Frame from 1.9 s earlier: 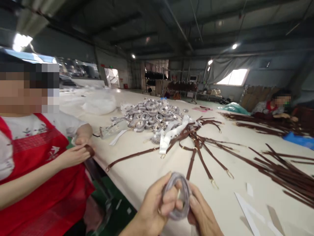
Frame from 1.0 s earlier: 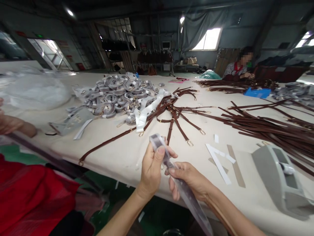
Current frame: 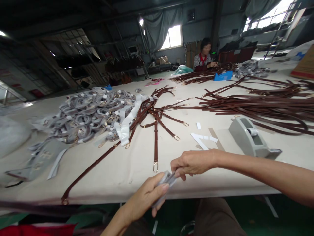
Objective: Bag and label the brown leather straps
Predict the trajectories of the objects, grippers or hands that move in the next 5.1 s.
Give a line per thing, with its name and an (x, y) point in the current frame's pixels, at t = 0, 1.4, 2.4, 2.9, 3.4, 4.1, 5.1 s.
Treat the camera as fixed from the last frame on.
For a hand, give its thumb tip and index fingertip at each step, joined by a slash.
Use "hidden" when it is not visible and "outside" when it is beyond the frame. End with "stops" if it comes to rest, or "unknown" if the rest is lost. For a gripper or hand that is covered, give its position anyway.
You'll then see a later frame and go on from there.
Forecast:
coiled strap in plastic sleeve: (166, 182) (175, 162) (174, 164) (174, 164) (173, 162) (170, 159) (184, 165)
white paper label strip: (200, 142) (200, 142) (200, 142) (201, 143) (200, 141) (189, 167) (173, 155)
left hand: (170, 185)/(171, 191) (179, 172)/(180, 165) (175, 179)/(179, 168) (178, 175)/(179, 171) (177, 173)/(178, 170) (167, 164)/(163, 164) (182, 170)/(181, 173)
right hand: (177, 178)/(180, 180) (181, 170)/(179, 169) (184, 172)/(179, 171) (207, 151)/(209, 150) (212, 147)/(211, 150) (202, 176)/(207, 187) (188, 170)/(192, 180)

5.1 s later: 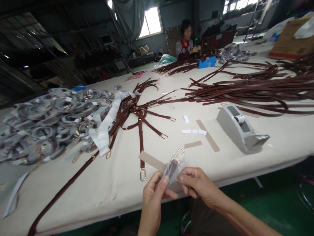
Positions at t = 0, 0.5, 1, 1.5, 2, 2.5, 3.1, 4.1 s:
coiled strap in plastic sleeve: (172, 170) (172, 171) (181, 176) (180, 183) (180, 188) (176, 192) (176, 181) (177, 167)
white paper label strip: (157, 163) (159, 166) (171, 162) (179, 169) (183, 171) (191, 203) (181, 202) (171, 171)
left hand: (170, 176)/(170, 178) (167, 176)/(167, 183) (179, 182)/(180, 188) (180, 186)/(182, 188) (181, 189)/(183, 193) (178, 187)/(182, 193) (169, 181)/(172, 191) (170, 170)/(172, 180)
right hand: (177, 175)/(183, 185) (183, 189)/(180, 179) (184, 179)/(181, 185) (181, 181)/(183, 187) (179, 189)/(180, 184) (184, 190)/(172, 193) (192, 186)/(176, 178) (198, 159)/(193, 147)

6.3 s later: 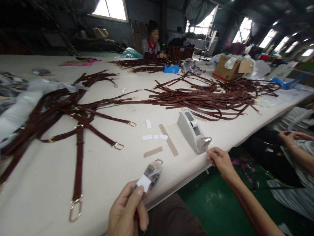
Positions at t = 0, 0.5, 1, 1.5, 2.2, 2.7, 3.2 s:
coiled strap in plastic sleeve: hidden (148, 185) (143, 193) (139, 197) (141, 208) (138, 218) (137, 190)
white paper label strip: hidden (147, 188) (141, 195) (139, 197) (139, 199) (140, 200) hidden
right hand: (206, 150)/(208, 155) (153, 192)/(158, 201) (142, 199)/(149, 207) (160, 199)/(143, 196) (142, 201)/(146, 197) (138, 212)/(135, 196) (140, 181)/(140, 168)

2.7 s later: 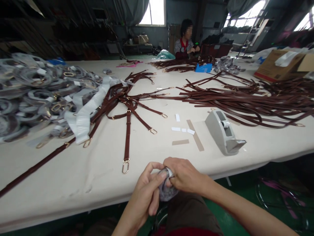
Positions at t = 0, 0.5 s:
coiled strap in plastic sleeve: (167, 185) (166, 165)
left hand: (165, 170)/(163, 170) (141, 158)/(141, 160)
right hand: (166, 182)/(164, 170) (170, 158)/(170, 150)

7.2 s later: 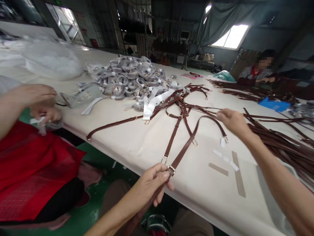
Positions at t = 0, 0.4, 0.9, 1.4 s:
brown leather strap with clasps: (181, 156) (180, 169) (177, 188) (177, 200)
left hand: (171, 171)/(172, 177) (175, 182)/(175, 180) (171, 198)/(177, 197) (173, 207)/(171, 216)

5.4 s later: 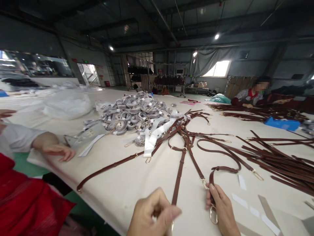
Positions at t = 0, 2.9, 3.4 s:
brown leather strap with clasps: (214, 176) (184, 175) (181, 174)
clear plastic sleeve: hidden (151, 202) (153, 191)
right hand: (210, 184)/(206, 189) (162, 178)/(162, 170) (160, 183)/(159, 174)

